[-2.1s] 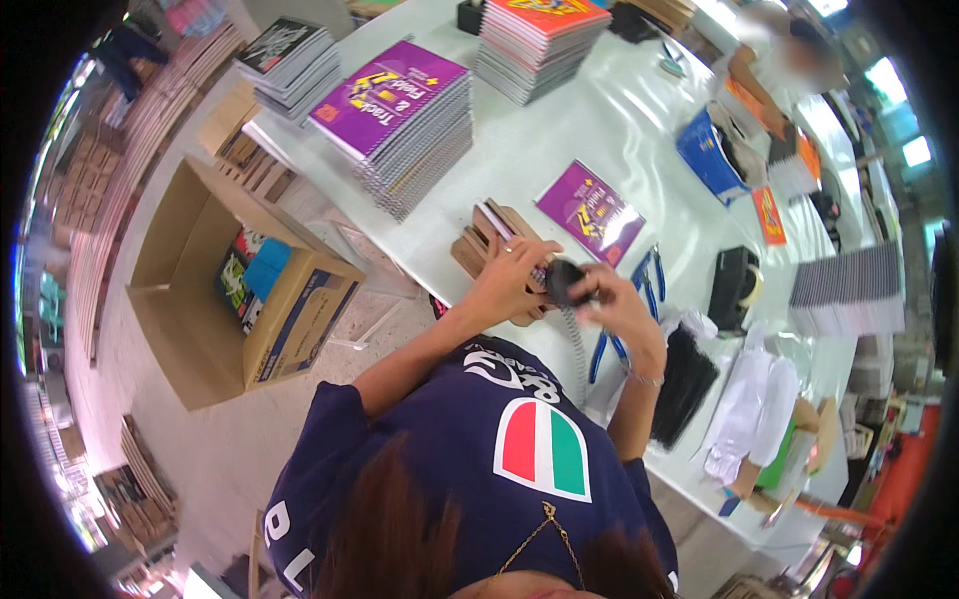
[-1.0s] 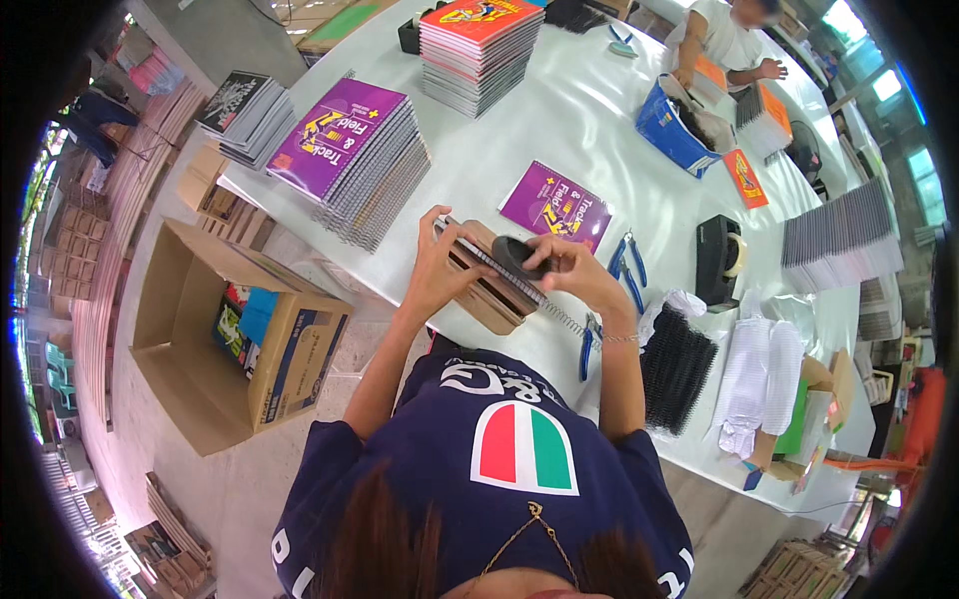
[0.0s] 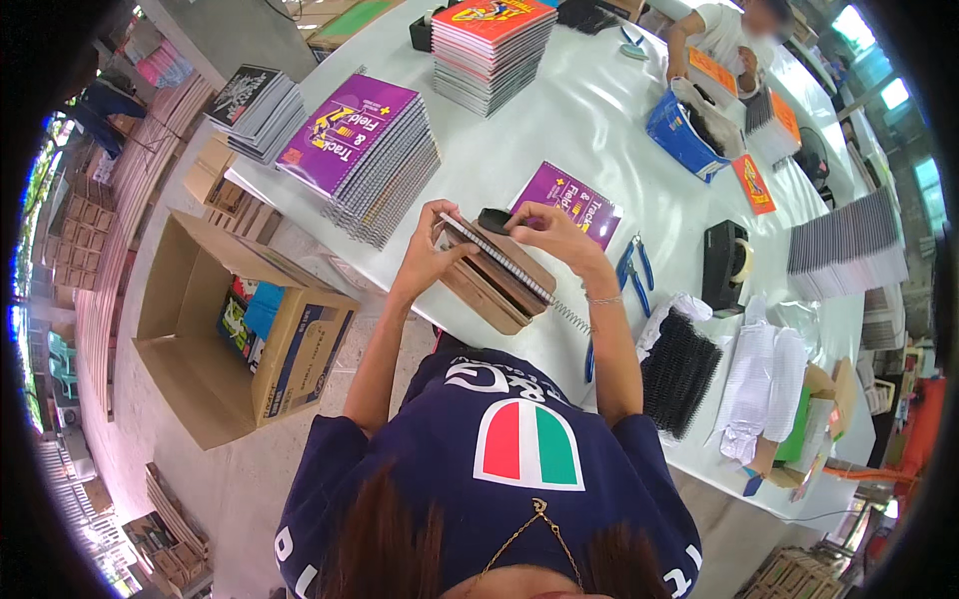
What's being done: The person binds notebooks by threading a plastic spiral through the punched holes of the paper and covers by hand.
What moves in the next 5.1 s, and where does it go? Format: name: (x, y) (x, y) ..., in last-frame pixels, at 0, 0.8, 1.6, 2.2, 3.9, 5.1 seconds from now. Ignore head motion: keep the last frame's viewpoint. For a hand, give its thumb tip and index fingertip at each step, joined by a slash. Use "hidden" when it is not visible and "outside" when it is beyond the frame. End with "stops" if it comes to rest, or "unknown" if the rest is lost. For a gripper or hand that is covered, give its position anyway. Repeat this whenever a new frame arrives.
black rubber pad: (496, 223) (499, 206) (548, 218) stops
purple Track & Field notebook: (493, 261) (494, 257) (525, 275) (531, 276) (334, 126) (343, 126)
black plastic spiral coil: (514, 271) (506, 259) (534, 268) (534, 269) hidden hidden
blue-handled cutting pliers: (590, 359) hidden (534, 315) (479, 304) (594, 335) (596, 340)
brown slotted cardboard holder: (496, 285) (496, 285) (518, 292) stops
left hand: (476, 250)/(457, 212) (458, 232)/(456, 208) (478, 273)/(481, 263) (478, 276)/(484, 261) (269, 143)/(270, 145) (254, 163)/(271, 148)
right hand: (504, 243)/(514, 235) (488, 229)/(506, 214) (523, 333)/(549, 296) (476, 326)/(493, 288) (587, 336)/(601, 320) (601, 216)/(610, 202)

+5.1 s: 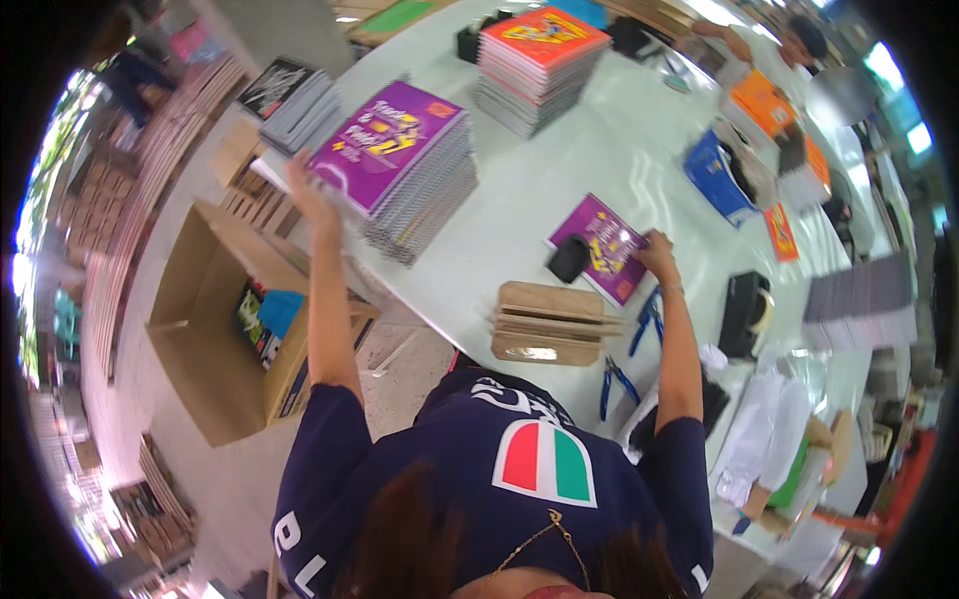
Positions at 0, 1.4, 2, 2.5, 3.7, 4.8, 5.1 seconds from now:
purple Track & Field notebook: (602, 247) (682, 278) (599, 320) (528, 295) (546, 293) (542, 287) (541, 286)
black plastic spiral coil: hidden hidden hidden hidden (688, 368) (626, 337) (629, 344)
brown slotted cardboard holder: (550, 323) (550, 323) (550, 323) (529, 312) (521, 299) stops
left hand: (286, 165)/(304, 150) (459, 294)/(470, 290) (468, 293)/(479, 288) (497, 298)/(493, 260) (595, 329)/(590, 303) unknown
right hand: (630, 252)/(641, 239) (704, 297)/(720, 280) (638, 329)/(645, 310) (665, 353)/(678, 336) (683, 354)/(687, 342) (610, 328)/(613, 314) (603, 334)/(606, 319)

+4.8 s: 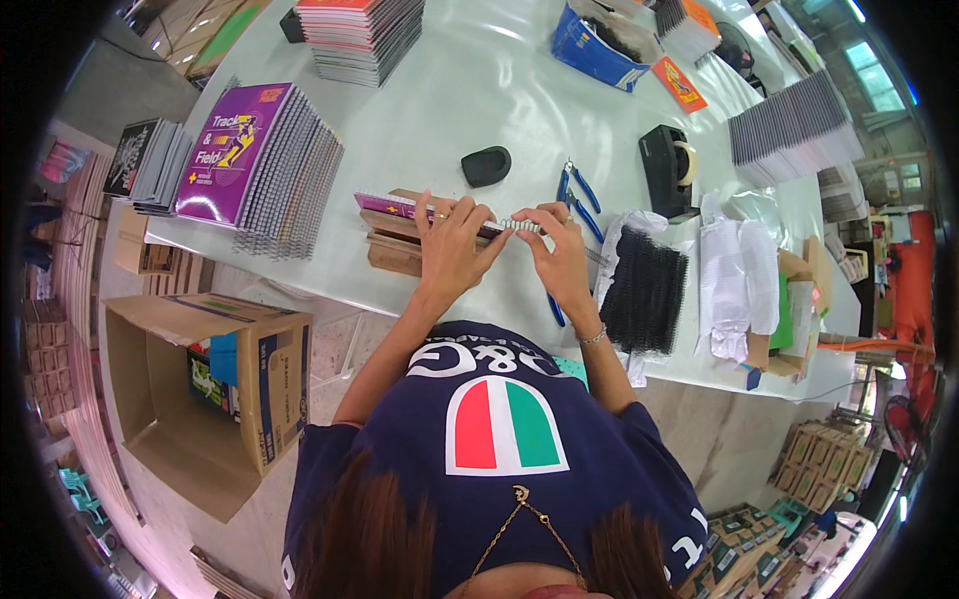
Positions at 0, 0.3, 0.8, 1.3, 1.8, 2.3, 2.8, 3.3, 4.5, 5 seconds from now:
black rubber pad: (485, 166) (485, 166) (485, 166) (485, 166) (500, 178) (510, 189) (511, 190) (512, 192) (506, 248) (484, 271)
black plastic spiral coil: (545, 234) (552, 240) (546, 243) (517, 261) (521, 251) (521, 254) (522, 254) (524, 254) (507, 256) (506, 274)
brown slotted cardboard holder: (418, 241) (418, 241) (418, 241) (416, 243) (415, 245) (417, 245) (417, 245) (419, 246) (413, 256) (420, 262)
right hand: (525, 232)/(522, 216) (520, 241)/(517, 225) (517, 239)/(514, 230) (497, 197)/(501, 186) (491, 196)/(493, 160) (500, 211)/(502, 174) unknown

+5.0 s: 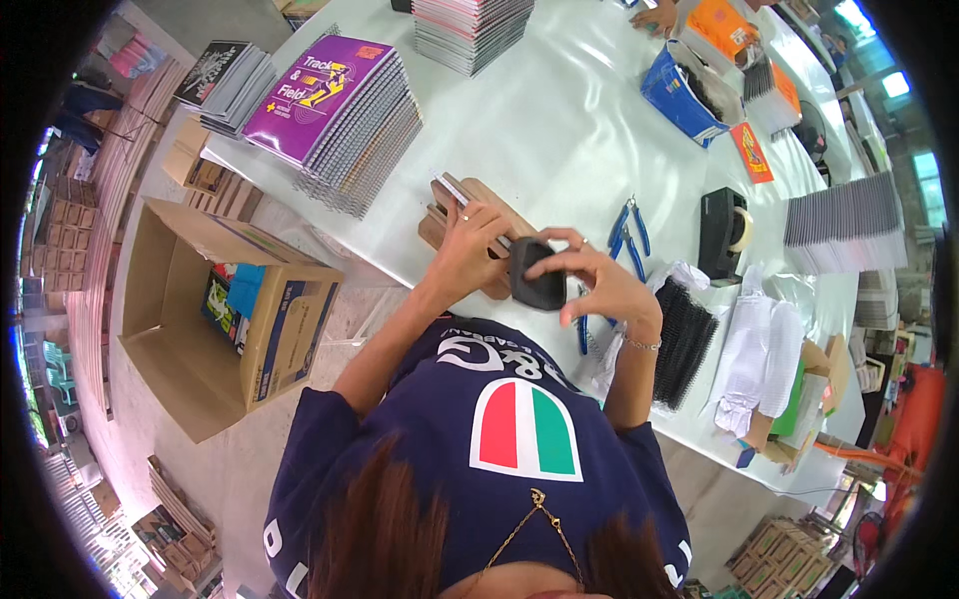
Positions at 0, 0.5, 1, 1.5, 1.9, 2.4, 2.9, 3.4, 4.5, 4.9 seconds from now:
black rubber pad: (536, 274) (540, 262) (528, 225) (518, 213) (508, 188) (501, 180) (481, 180) (474, 159) (488, 192) (488, 192)
purple Track & Field notebook: (479, 217) (484, 221) (490, 220) (492, 220) (492, 214) (492, 215) (490, 216) (491, 218) (517, 228) (516, 230)
black plastic spiral coil: (551, 285) (548, 292) (546, 259) (528, 249) (521, 236) (515, 231) (509, 229) (505, 222) (525, 223) (526, 225)
blue-handled cutting pliers: (587, 314) (587, 314) (587, 314) (587, 314) (587, 314) (587, 314) (587, 314) (587, 314) (587, 314) (521, 298)
brown slotted cardboard holder: (472, 238) (472, 238) (472, 238) (472, 238) (472, 238) (472, 238) (472, 238) (472, 238) (510, 254) (511, 250)
left hand: (511, 259)/(510, 237) (506, 251)/(509, 211) (498, 230)/(477, 194) (500, 230)/(480, 191) (495, 225)/(479, 184) (481, 214)/(473, 154) (456, 187)/(455, 154) (452, 185)/(450, 145) (463, 229)/(462, 217) (460, 229)/(459, 216)
right hand: (558, 322)/(535, 269) (564, 261)/(546, 249) (551, 229)/(542, 229) (531, 218)/(532, 220) (517, 212)/(523, 207) (501, 207)/(512, 201) (495, 197)/(497, 195) (481, 167)/(494, 176) (562, 310)/(579, 280) (548, 299)/(560, 285)

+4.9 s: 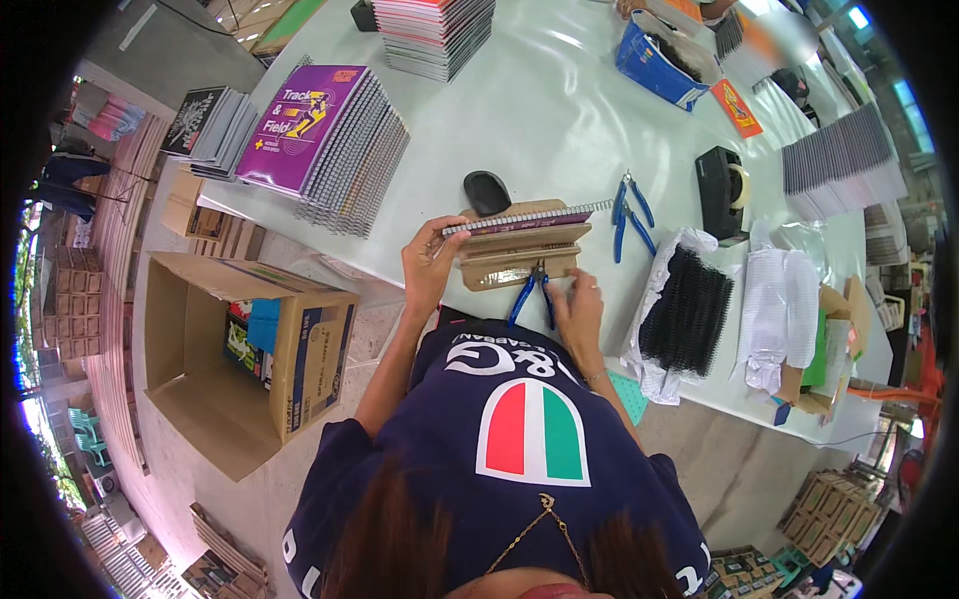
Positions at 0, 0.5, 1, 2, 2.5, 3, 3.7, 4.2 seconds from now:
purple Track & Field notebook: (518, 225) (517, 226) (518, 225) (452, 185) (198, 117) (297, 123) stops
black plastic spiral coil: (527, 219) (528, 219) (527, 215) (471, 149) hidden hidden hidden hidden
blue-handled cutting pliers: (535, 291) (529, 280) (440, 280) (590, 293) stops
left hand: (463, 233)/(461, 220) (467, 237)/(466, 221) (461, 235)/(466, 217) (371, 193)/(370, 171) (248, 14)/(269, 5) (298, 105)/(288, 88) stops
right hand: (562, 288)/(572, 273) (552, 284)/(542, 274) (477, 282)/(487, 266) (591, 297)/(606, 281) stops

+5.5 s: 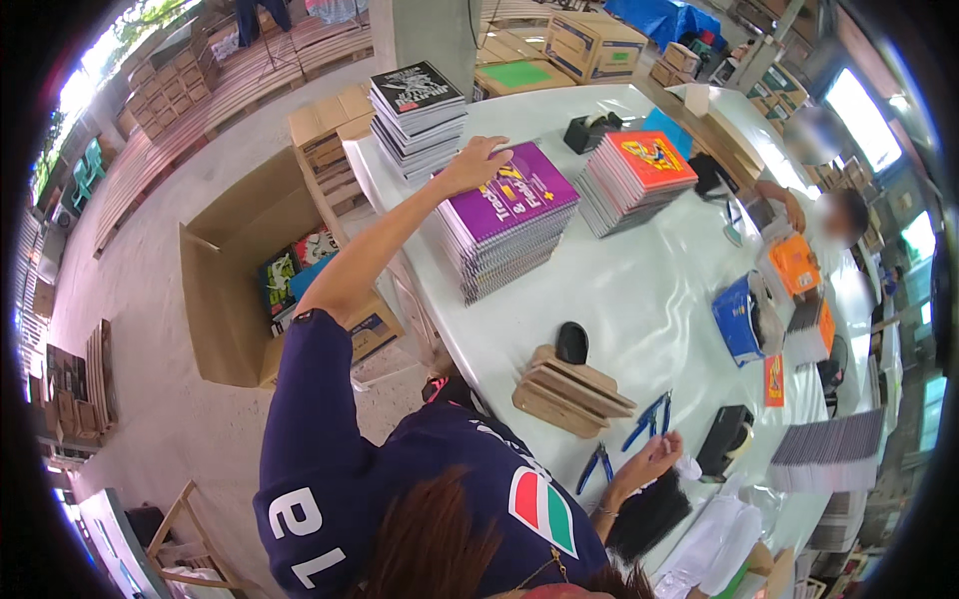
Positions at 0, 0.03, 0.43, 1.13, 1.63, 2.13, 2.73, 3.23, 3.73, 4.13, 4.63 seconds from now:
stack of black Jiujitsu notebooks: (417, 93) (417, 93) (417, 93) (436, 114) (430, 110) (436, 107) (430, 109) (434, 113) (434, 97) (571, 95) (686, 322)
left hand: (507, 155)/(501, 140) (504, 151)/(499, 138) (380, 88)/(382, 90) (389, 79)/(398, 109) (393, 79)/(403, 104) (408, 71)/(415, 98) (400, 76)/(405, 104) (391, 94)/(394, 124) (391, 81)/(395, 94) (505, 48)/(517, 67) (675, 288)/(666, 284)
right hand: (657, 438)/(671, 433) (663, 428)/(677, 422) (591, 192)/(592, 184) (482, 92)/(490, 137) (470, 95)/(466, 124) (479, 90)/(460, 113) (472, 93)/(453, 130) (474, 84)/(456, 122) (483, 75)/(464, 93) (654, 99)/(623, 99) (735, 336)/(712, 324)

